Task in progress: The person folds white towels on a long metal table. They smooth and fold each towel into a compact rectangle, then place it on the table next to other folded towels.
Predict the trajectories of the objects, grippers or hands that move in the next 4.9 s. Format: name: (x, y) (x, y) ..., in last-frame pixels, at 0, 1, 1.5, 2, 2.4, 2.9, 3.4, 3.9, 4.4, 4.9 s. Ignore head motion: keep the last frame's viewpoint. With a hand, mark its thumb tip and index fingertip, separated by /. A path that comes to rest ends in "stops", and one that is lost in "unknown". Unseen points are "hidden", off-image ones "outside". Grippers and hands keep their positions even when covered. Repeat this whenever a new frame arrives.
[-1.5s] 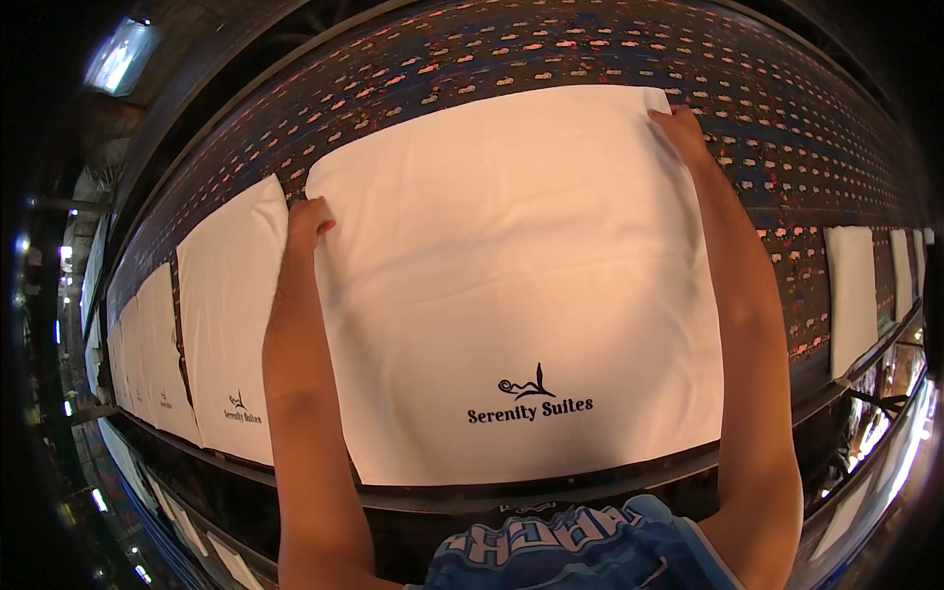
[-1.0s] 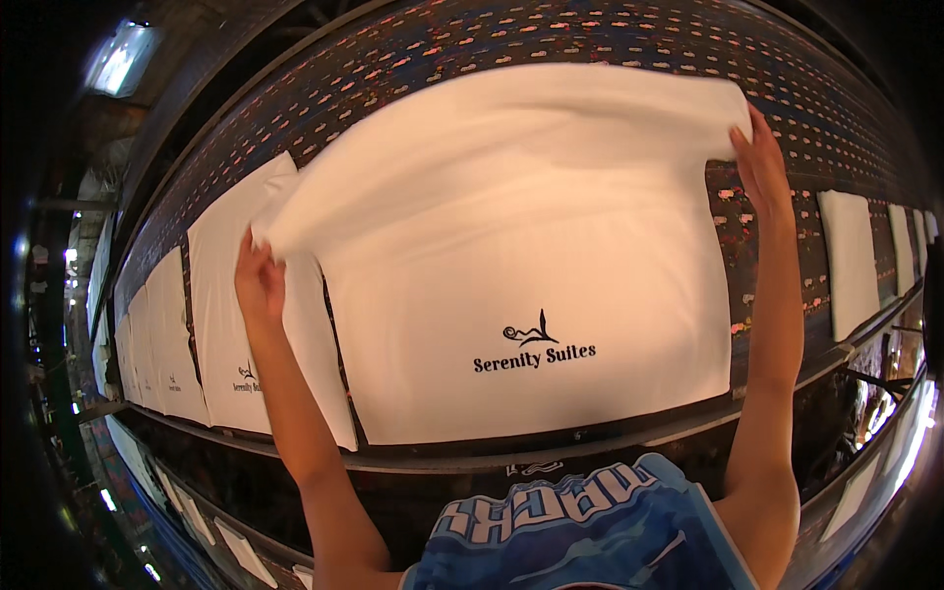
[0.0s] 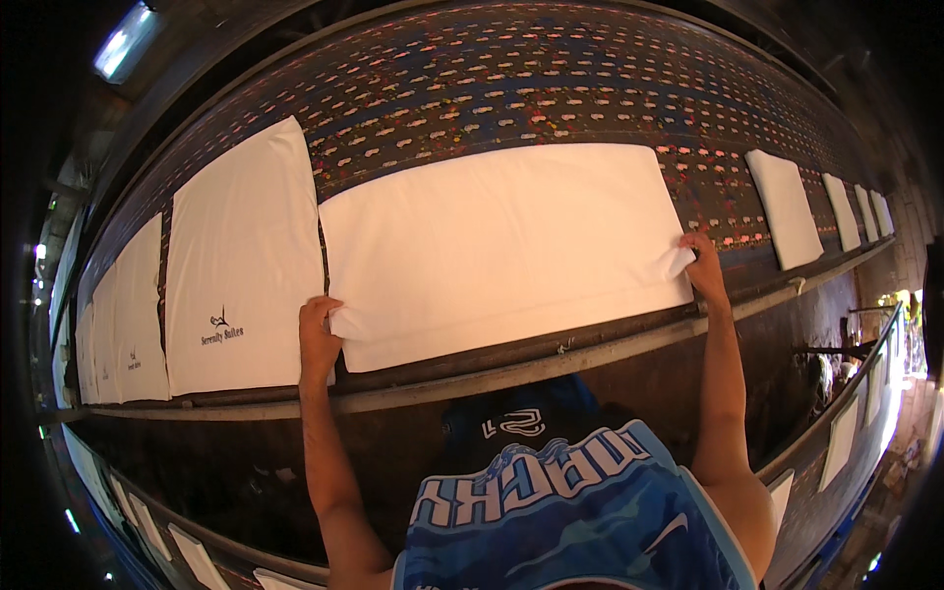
white towel with Serenity Suites logo: (501, 251) (516, 253) (525, 250) (525, 251) (525, 252) (517, 251) (511, 252) stops
left hand: (334, 315)/(337, 301) (341, 352)/(332, 344) (347, 347)/(336, 329) (416, 298)/(385, 275) unknown
right hand: (687, 257)/(683, 241) (684, 284)/(686, 277) (672, 287)/(674, 277) (585, 322)/(586, 315) (591, 318)/(595, 314) (650, 365)/(648, 363) (702, 363)/(705, 356) (628, 277)/(627, 258) (523, 222)/(529, 194) (501, 227)/(503, 224)

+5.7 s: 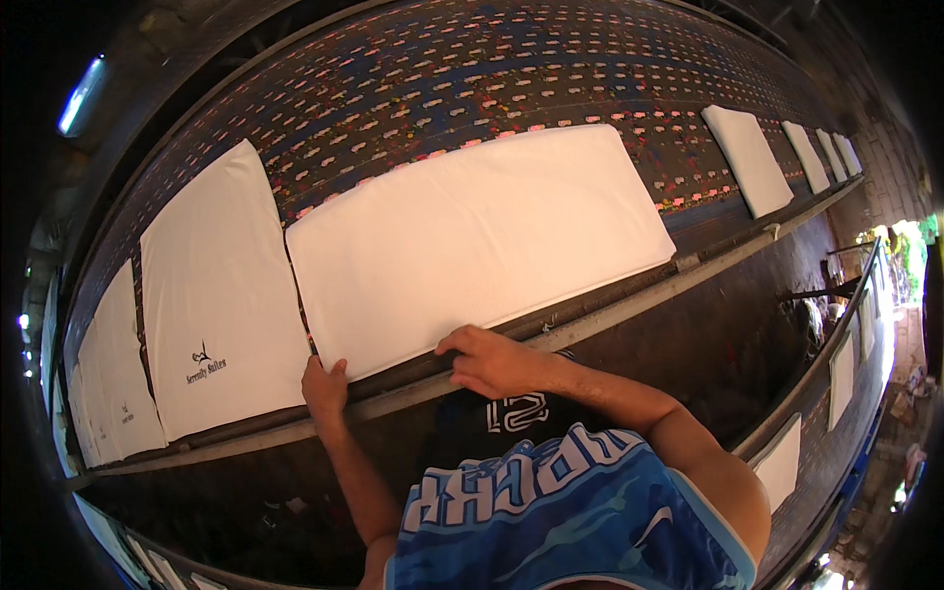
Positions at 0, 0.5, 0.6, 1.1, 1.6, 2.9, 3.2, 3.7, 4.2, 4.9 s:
white towel with Serenity Suites logo: (475, 243) (480, 245) (485, 247) (485, 243) (488, 240) (558, 216) (612, 189) (577, 207) (569, 207) (578, 206)
left hand: (341, 362)/(321, 360) (335, 358)/(322, 360) (319, 359)/(320, 358) (330, 362)/(306, 360) (334, 363)/(307, 362) (344, 261)/(323, 252) (625, 190)/(618, 164) (653, 241)/(651, 224) (674, 265)/(665, 242) (550, 254)/(507, 232)
right hand: (460, 380)/(459, 372) (490, 322)/(472, 298) (506, 289)/(499, 250) (515, 189)/(521, 152) (516, 195)/(530, 153) (590, 230)/(599, 195) (651, 199)/(629, 185) (619, 172)/(603, 159) (606, 167)/(597, 140) (539, 176)/(532, 140)

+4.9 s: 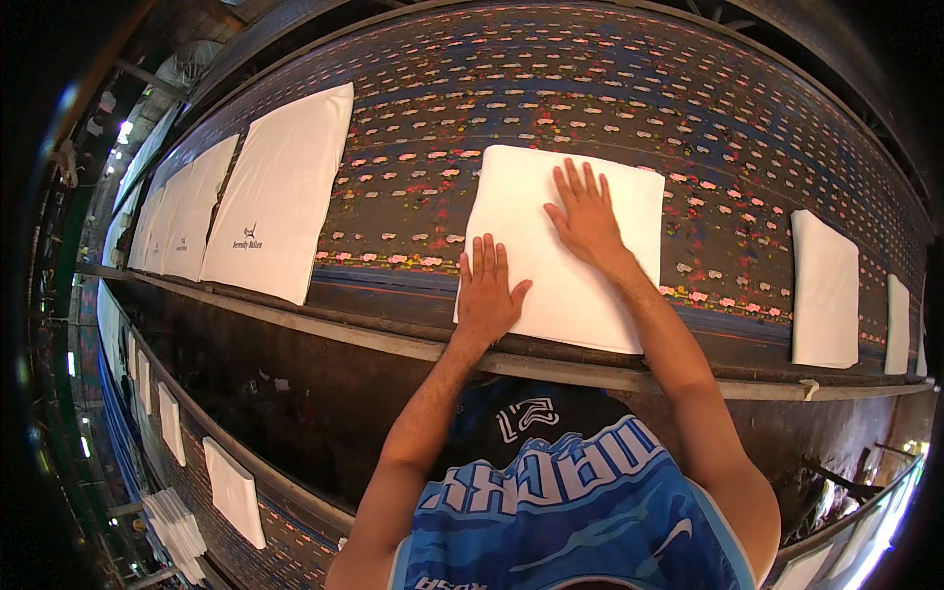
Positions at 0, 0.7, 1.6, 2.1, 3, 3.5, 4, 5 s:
white towel with Serenity Suites logo: (563, 248) (540, 247) (523, 235) stops
left hand: (528, 283)/(497, 245) (452, 392)/(461, 359) (310, 409)/(316, 399) (274, 353)/(279, 341) (235, 296)/(237, 290) (230, 280)/(232, 276) (225, 275)/(228, 273) (200, 318)/(206, 307)
right hand: (548, 205)/(558, 168) (476, 204)/(488, 170) (312, 290)/(306, 271) (299, 297)/(294, 266) (267, 274)/(270, 268) (243, 278)/(245, 271) (247, 276)/(249, 271) (258, 248)/(260, 245)

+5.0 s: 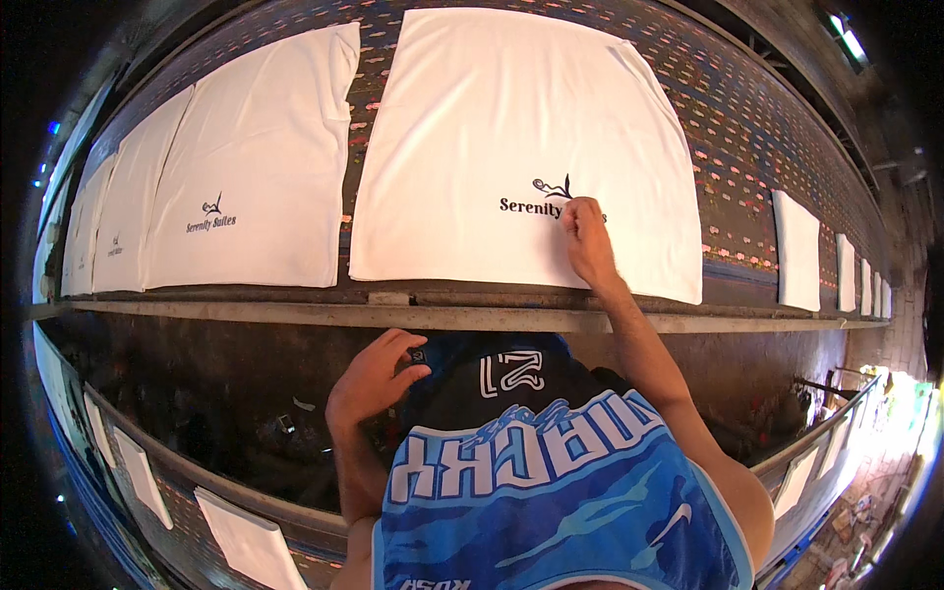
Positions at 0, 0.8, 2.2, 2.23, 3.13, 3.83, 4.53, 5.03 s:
white towel with Serenity Suites logo: (528, 150) (528, 150) (528, 150) (528, 150) (510, 162) (527, 184) (526, 189) (545, 155)
left hand: (425, 370)/(422, 340) (468, 310)/(467, 287) (442, 273)/(421, 260) (442, 270)/(420, 258) (452, 253)/(421, 235) (398, 190)/(393, 194) (358, 110)/(350, 105) outside
right hand: (565, 222)/(569, 217) (710, 323)/(701, 327) (581, 176)/(601, 154) (581, 173)/(601, 151) (605, 59)/(610, 55) (683, 214)/(678, 207) (678, 221)/(674, 220) (754, 94)/(745, 90)

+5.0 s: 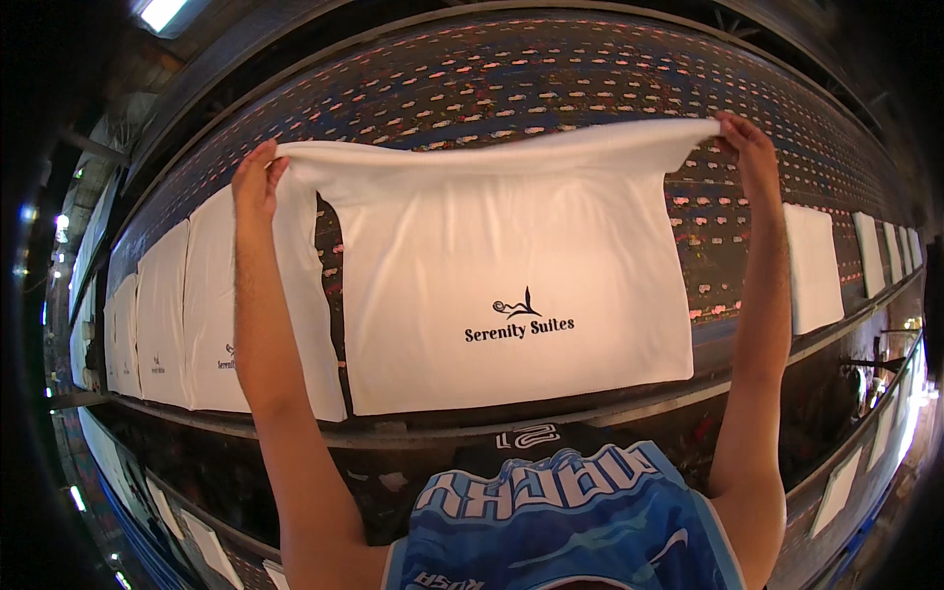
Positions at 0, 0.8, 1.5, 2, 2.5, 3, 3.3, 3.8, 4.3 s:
white towel with Serenity Suites logo: (509, 258) (519, 304) (519, 310) (521, 305) (513, 295) stops
left hand: (271, 147)/(269, 145) (339, 384)/(337, 375) (359, 396)/(349, 384) (419, 358)/(393, 329) (421, 360)/(394, 329) (426, 362)/(399, 331) (433, 357)/(406, 326) (447, 367)/(418, 334) (442, 375)/(411, 336)
right hand: (725, 119)/(716, 115) (715, 330)/(710, 327) (697, 357)/(697, 349) (574, 365)/(575, 359) (634, 345)/(637, 335) (722, 395)/(740, 379) (571, 340)/(581, 310) (487, 327)/(494, 286) (522, 301)/(532, 264)

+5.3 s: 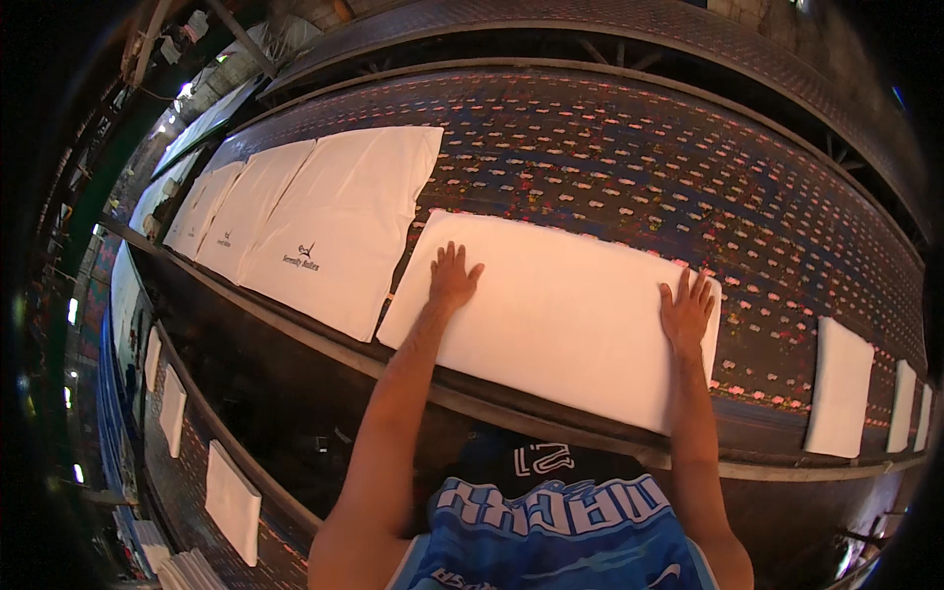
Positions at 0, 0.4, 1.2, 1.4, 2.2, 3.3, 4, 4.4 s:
white towel with Serenity Suites logo: (558, 317) (558, 317) (558, 317) (558, 317) (564, 321) (617, 317) (616, 328) (613, 331)
left hand: (483, 269)/(460, 246) (481, 237)/(456, 218) (479, 255)/(456, 227) (430, 316)/(414, 286) (412, 333)/(400, 323) (669, 362)/(665, 326) (692, 430)/(700, 400) (678, 422)/(683, 394)

